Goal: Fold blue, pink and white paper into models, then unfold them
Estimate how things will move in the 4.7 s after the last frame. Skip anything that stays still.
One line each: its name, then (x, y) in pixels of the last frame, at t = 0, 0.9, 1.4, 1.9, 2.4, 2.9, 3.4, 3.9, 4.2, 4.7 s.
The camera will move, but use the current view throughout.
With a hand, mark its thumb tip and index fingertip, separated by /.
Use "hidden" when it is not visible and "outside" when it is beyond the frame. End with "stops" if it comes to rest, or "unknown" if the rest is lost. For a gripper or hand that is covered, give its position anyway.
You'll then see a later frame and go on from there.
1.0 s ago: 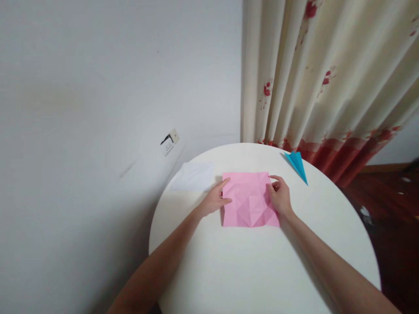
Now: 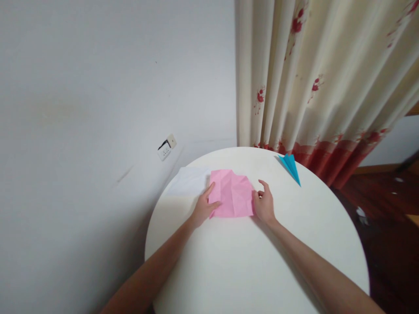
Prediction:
pink paper sheet: (231, 194) (193, 180) stops
blue paper: (291, 167) (291, 167) (291, 167) (291, 163) (270, 166) (233, 185) (234, 184) (245, 184) (256, 186) (250, 183)
left hand: (222, 201)/(215, 182) (191, 176)/(191, 169) (206, 178)/(203, 170) (216, 175)/(216, 167) (239, 198)/(241, 195) (230, 196)/(232, 197) (230, 195)/(228, 200) (230, 198)/(232, 195) (236, 203)/(239, 192) (232, 198)/(234, 208)
right hand: (255, 190)/(258, 181) (249, 193)/(247, 191) (262, 185)/(258, 182) (294, 177)/(293, 175) (271, 179)/(272, 179) (228, 202)/(231, 207) (234, 201)/(239, 208) (234, 202)/(237, 199) (237, 200)/(241, 206) (238, 198)/(238, 207)

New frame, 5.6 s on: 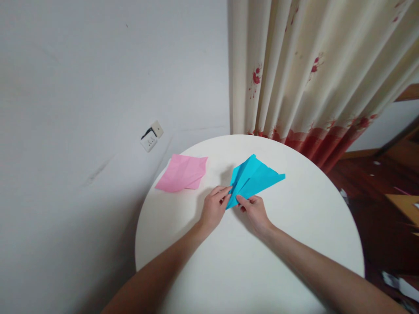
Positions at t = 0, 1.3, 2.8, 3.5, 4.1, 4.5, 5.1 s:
blue paper: (253, 178) (236, 172) (236, 191) (255, 240) (245, 239) (241, 219) (240, 212)
left hand: (231, 195)/(234, 187) (226, 188)/(228, 184) (219, 183)/(222, 188) (240, 211)/(241, 214) (233, 204)/(226, 213) unknown
right hand: (236, 195)/(237, 205) (248, 186)/(243, 182) (227, 223)/(224, 220) (245, 190)/(248, 196) (247, 191)/(247, 191) (255, 183)/(252, 179) (256, 184)/(252, 179)

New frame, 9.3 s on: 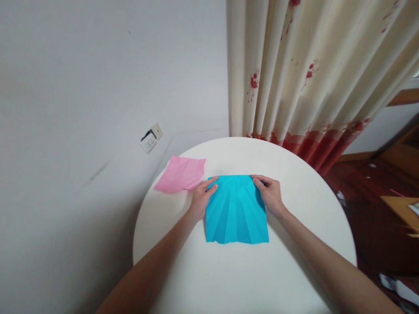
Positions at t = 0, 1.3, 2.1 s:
blue paper: (236, 210) (183, 173) (185, 173)
left hand: (219, 185)/(218, 177) (174, 157)/(173, 150) (196, 168)/(192, 162)
right hand: (254, 179)/(250, 177) (251, 183)/(249, 176) (245, 189)/(241, 191)

